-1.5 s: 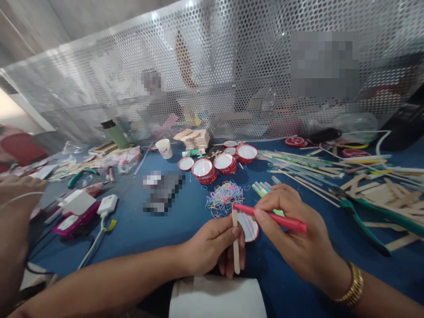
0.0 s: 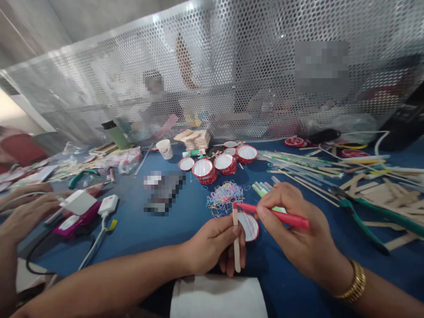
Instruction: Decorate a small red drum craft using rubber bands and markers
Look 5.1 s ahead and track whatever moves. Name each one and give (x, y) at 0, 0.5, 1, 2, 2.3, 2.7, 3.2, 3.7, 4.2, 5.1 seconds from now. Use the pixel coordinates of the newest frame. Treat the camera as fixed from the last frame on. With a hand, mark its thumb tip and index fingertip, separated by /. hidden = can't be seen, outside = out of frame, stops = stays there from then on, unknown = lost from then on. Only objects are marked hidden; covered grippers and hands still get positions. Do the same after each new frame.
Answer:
red marker: (274, 215) (275, 203) (270, 206) (281, 211) (278, 221) (270, 227) (282, 252) (285, 248) (284, 250) (281, 248)
left hand: (245, 224)/(243, 242) (246, 225)/(246, 242) (250, 229)/(250, 248) (251, 233)/(247, 240) (253, 236)/(245, 237) (252, 237)/(241, 242) (252, 239)/(247, 246) (249, 233)/(246, 244) (250, 240)/(246, 253) (250, 238)/(246, 251)
right hand: (261, 209)/(266, 220) (257, 207)/(251, 201) (246, 219)/(253, 213) (269, 212)/(255, 196) (270, 220)/(254, 208) (262, 228)/(252, 215) (272, 241)/(265, 229) (274, 240)/(268, 237) (271, 241)/(272, 246) (270, 240)/(270, 247)

